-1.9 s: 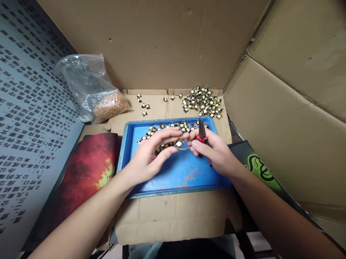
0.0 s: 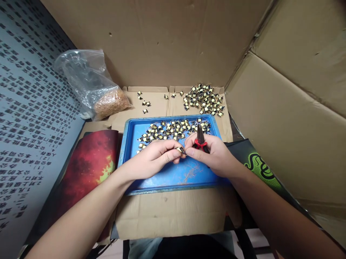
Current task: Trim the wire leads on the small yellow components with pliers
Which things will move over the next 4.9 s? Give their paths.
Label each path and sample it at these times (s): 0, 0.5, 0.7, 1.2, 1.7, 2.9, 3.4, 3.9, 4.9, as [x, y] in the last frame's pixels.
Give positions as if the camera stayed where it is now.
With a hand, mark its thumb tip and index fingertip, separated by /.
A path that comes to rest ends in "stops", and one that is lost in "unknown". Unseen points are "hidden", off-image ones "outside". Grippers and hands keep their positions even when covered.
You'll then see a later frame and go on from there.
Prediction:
red and black pliers: [201, 144] [202, 144] [201, 144] [200, 147] [199, 146] [196, 142] [192, 147] stops
small yellow component with wire leads: [181, 150] [182, 151] [182, 152] [183, 153] [183, 153] [171, 138] stops
left hand: [183, 153]/[180, 162] [183, 152]/[180, 162] [182, 152]/[181, 163] [184, 154]/[181, 164] [184, 155]/[180, 165] [173, 140]/[177, 145] [173, 139]/[175, 145] [175, 140]/[175, 147] [175, 139]/[175, 152]
right hand: [185, 151]/[188, 155] [184, 153]/[186, 156] [184, 152]/[187, 156] [185, 153]/[187, 157] [184, 152]/[190, 158] [191, 149]/[186, 142] [188, 150]/[181, 145] [187, 150]/[180, 151] [188, 149]/[181, 140]

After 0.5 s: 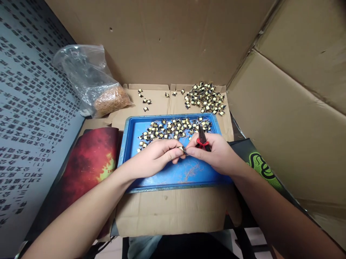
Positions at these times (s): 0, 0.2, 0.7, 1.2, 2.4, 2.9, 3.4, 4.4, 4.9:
red and black pliers: [203, 143] [202, 143] [201, 146] [200, 145] [197, 141] [193, 145] [192, 146] [192, 145] [189, 152]
small yellow component with wire leads: [183, 150] [183, 150] [184, 152] [184, 151] [172, 137] [172, 136] [172, 137] [174, 136] [162, 133]
left hand: [184, 151]/[181, 161] [183, 151]/[182, 161] [185, 152]/[181, 162] [185, 154]/[181, 164] [174, 138]/[178, 143] [174, 137]/[176, 144] [176, 138]/[176, 145] [176, 137]/[176, 150] [169, 140]/[170, 149]
right hand: [185, 152]/[187, 154] [185, 151]/[188, 154] [186, 152]/[188, 155] [185, 151]/[191, 156] [192, 147]/[187, 141] [189, 149]/[182, 144] [189, 149]/[181, 150] [190, 148]/[182, 139] [184, 148]/[181, 155]

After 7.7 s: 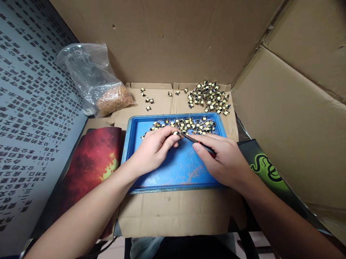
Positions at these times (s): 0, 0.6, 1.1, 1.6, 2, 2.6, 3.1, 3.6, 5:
red and black pliers: [198, 143] [198, 143] [198, 143] [198, 144] [198, 143] [197, 145] [198, 144] [206, 142] [191, 150]
small yellow component with wire leads: [177, 134] [177, 134] [177, 134] [178, 136] [176, 136] [179, 138] [180, 139] [183, 144] [177, 147]
left hand: [181, 136]/[181, 142] [180, 137]/[180, 142] [180, 137]/[177, 144] [182, 141]/[179, 144] [181, 138]/[180, 145] [182, 141]/[178, 146] [184, 142]/[180, 154] [187, 148]/[180, 159] [184, 151]/[179, 146]
right hand: [196, 145]/[187, 137] [195, 145]/[189, 133] [195, 144]/[189, 132] [194, 146]/[186, 137] [195, 145]/[184, 138] [192, 145]/[184, 138] [194, 146]/[183, 137] [191, 147]/[188, 146] [192, 154]/[187, 147]

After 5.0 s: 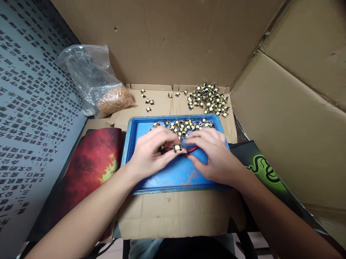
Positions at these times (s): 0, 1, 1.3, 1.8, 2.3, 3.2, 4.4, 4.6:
red and black pliers: [190, 151] [193, 158] stops
small yellow component with wire leads: [177, 148] [187, 149] [186, 151] [185, 147] [185, 148] [184, 144] stops
left hand: [184, 152]/[179, 147] [190, 154]/[183, 150] [189, 158]/[182, 150] [188, 152]/[181, 148] [187, 151]/[180, 150] [186, 146]/[177, 145] stops
right hand: [192, 155]/[187, 148] [190, 148]/[187, 141] [191, 147]/[193, 150] [187, 149]/[187, 149] [190, 148]/[193, 154] [191, 146]/[190, 148] [193, 147]/[194, 148] [194, 145]/[195, 144]

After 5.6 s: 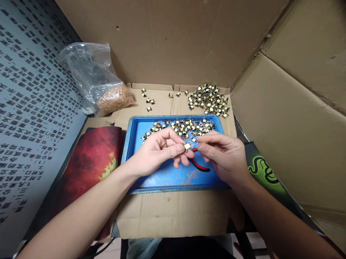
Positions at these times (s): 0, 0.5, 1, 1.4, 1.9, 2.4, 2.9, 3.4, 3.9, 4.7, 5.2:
small yellow component with wire leads: [187, 146] [188, 146] [183, 139] [187, 143] [186, 143] [188, 144] [188, 144] [186, 143] [188, 147] [187, 150] [185, 148]
left hand: [187, 147]/[181, 147] [191, 151]/[180, 148] [185, 142]/[176, 139] [189, 147]/[179, 146] [190, 148]/[177, 147] [191, 149]/[184, 144] [189, 146]/[185, 144] [190, 146]/[183, 144] [191, 149]/[184, 147] [193, 155]/[181, 153] [189, 145]/[178, 149]
right hand: [196, 148]/[198, 140] [196, 144]/[198, 144] [204, 139]/[201, 146] [195, 143]/[193, 141] [196, 142]/[195, 142] [200, 149]/[197, 150] [193, 147]/[193, 147] [190, 148]/[190, 148] [191, 147]/[190, 151] [192, 154]/[192, 157] [193, 151]/[192, 156]

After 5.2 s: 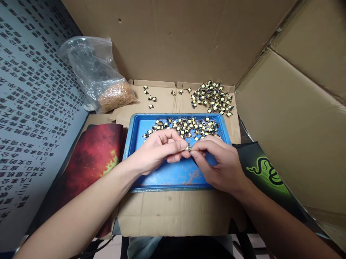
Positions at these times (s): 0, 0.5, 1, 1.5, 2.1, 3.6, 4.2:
left hand: [192, 144]/[181, 148] [195, 156]/[184, 154] [193, 147]/[186, 148] [195, 151]/[185, 151] [198, 153]/[186, 152] [195, 150]/[187, 147] [193, 146]/[185, 146]
right hand: [195, 150]/[194, 156] [197, 148]/[195, 152] [192, 149]/[191, 150] [193, 152]/[193, 154] [197, 149]/[194, 149] [199, 141]/[198, 144] [204, 147]/[206, 149]

